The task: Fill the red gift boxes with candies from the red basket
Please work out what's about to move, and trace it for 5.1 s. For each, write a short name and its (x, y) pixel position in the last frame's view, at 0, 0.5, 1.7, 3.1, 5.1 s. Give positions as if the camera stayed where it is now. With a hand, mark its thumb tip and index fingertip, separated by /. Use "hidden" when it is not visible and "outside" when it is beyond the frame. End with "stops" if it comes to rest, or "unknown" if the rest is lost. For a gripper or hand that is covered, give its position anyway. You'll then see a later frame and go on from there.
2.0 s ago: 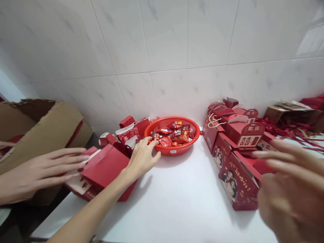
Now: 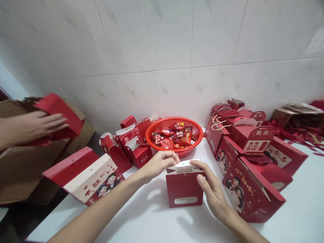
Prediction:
plain red gift box with window: (185, 186) (186, 184) (186, 183) (187, 178) (187, 179)
red candy packet with round white emblem: (167, 143) hidden hidden (169, 129) hidden
left hand: (178, 166)/(179, 167) (179, 143)/(177, 150) (177, 153)/(182, 152) (174, 126)/(171, 123) (178, 149)/(181, 146)
right hand: (198, 175)/(191, 165) (195, 179)/(191, 164) (193, 177)/(190, 162) (195, 174)/(194, 158) (194, 177)/(190, 161)

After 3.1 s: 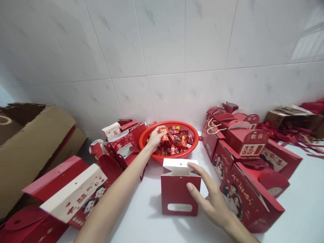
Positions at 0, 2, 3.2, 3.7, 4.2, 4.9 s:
plain red gift box with window: (180, 190) (178, 191) (179, 191) (196, 172) (193, 175) (192, 174)
red candy packet with round white emblem: (164, 134) hidden (164, 144) (172, 141) (189, 160) (191, 162)
left hand: (169, 131)/(165, 128) (174, 154)/(176, 151) (172, 144)/(170, 140) (170, 141)/(172, 134) (186, 156)/(192, 154) (194, 152)/(197, 150)
right hand: (191, 183)/(189, 165) (189, 186)/(185, 169) (190, 185)/(186, 167) (210, 166)/(205, 156) (201, 168)/(202, 156) (202, 169)/(201, 156)

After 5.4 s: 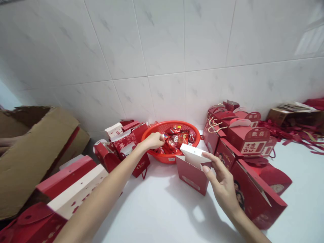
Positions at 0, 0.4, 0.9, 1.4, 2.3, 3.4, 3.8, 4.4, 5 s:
plain red gift box with window: (194, 170) (193, 170) (193, 170) (193, 170) (192, 172) (190, 172) (190, 174) (191, 176) (185, 179)
yellow and pink wrapped candy: hidden hidden (166, 139) (168, 140) (191, 162) hidden hidden hidden (185, 194)
small red wrapped candy: hidden hidden hidden hidden hidden (167, 141) (185, 139) hidden hidden
left hand: (162, 146)/(164, 148) (166, 157)/(167, 151) (171, 144)/(169, 143) (169, 141)/(168, 139) (193, 154)/(197, 150) (166, 147)/(165, 148) (189, 145)/(187, 139) (186, 162)/(188, 142) (181, 154)/(181, 147)
right hand: (204, 165)/(202, 154) (204, 166)/(202, 155) (204, 167)/(202, 155) (204, 167)/(202, 154) (203, 167)/(201, 153) (199, 171)/(199, 154) (197, 172)/(195, 162) (197, 171)/(196, 162) (198, 166)/(196, 155)

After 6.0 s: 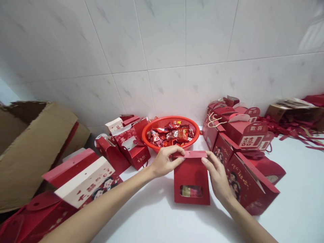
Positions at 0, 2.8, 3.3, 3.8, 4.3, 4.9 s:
plain red gift box with window: (191, 179) (282, 151) stops
red and cream gift box with cartoon couple: (86, 181) (86, 181) (96, 194) (179, 180) (178, 174) (177, 178)
left hand: (183, 158)/(184, 157) (154, 159)/(157, 157) (104, 171)/(116, 169) (170, 148)/(177, 148) (182, 146)/(185, 145) (181, 149)/(182, 154)

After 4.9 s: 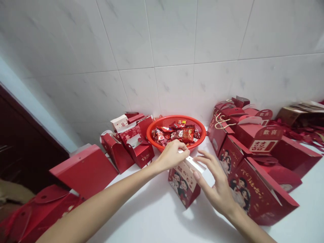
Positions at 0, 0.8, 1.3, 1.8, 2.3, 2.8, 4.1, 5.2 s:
red and cream gift box with cartoon couple: (185, 181) (187, 185) (188, 184) (190, 185) (190, 185) (193, 189) (190, 183) (191, 182)
dark red and white wrapped candy: hidden hidden hidden hidden (166, 133) (167, 133) (185, 160) hidden
left hand: (188, 150)/(188, 155) (191, 156)/(191, 160) (170, 133)/(170, 137) (165, 144)/(166, 140) (168, 135)/(169, 135) (170, 134)/(169, 134) (189, 164)/(194, 158) (181, 145)/(177, 143)
right hand: (196, 170)/(193, 160) (199, 181)/(189, 171) (196, 183)/(191, 169) (195, 183)/(190, 172) (196, 182)/(190, 170) (198, 181)/(193, 174) (194, 181)/(189, 179) (197, 180)/(193, 180)

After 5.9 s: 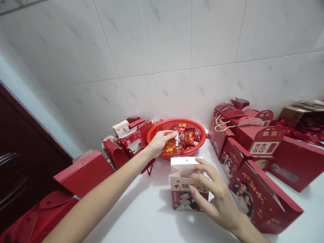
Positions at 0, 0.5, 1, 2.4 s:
red and cream gift box with cartoon couple: (189, 186) (190, 194) (190, 194) (191, 189)
red snack packet with yellow print and white band: (173, 143) (190, 164) hidden (197, 171)
left hand: (181, 133)/(181, 135) (194, 147)/(196, 145) (183, 156)/(183, 154) (187, 183)/(187, 161)
right hand: (194, 186)/(190, 182) (195, 181)/(189, 168) unknown

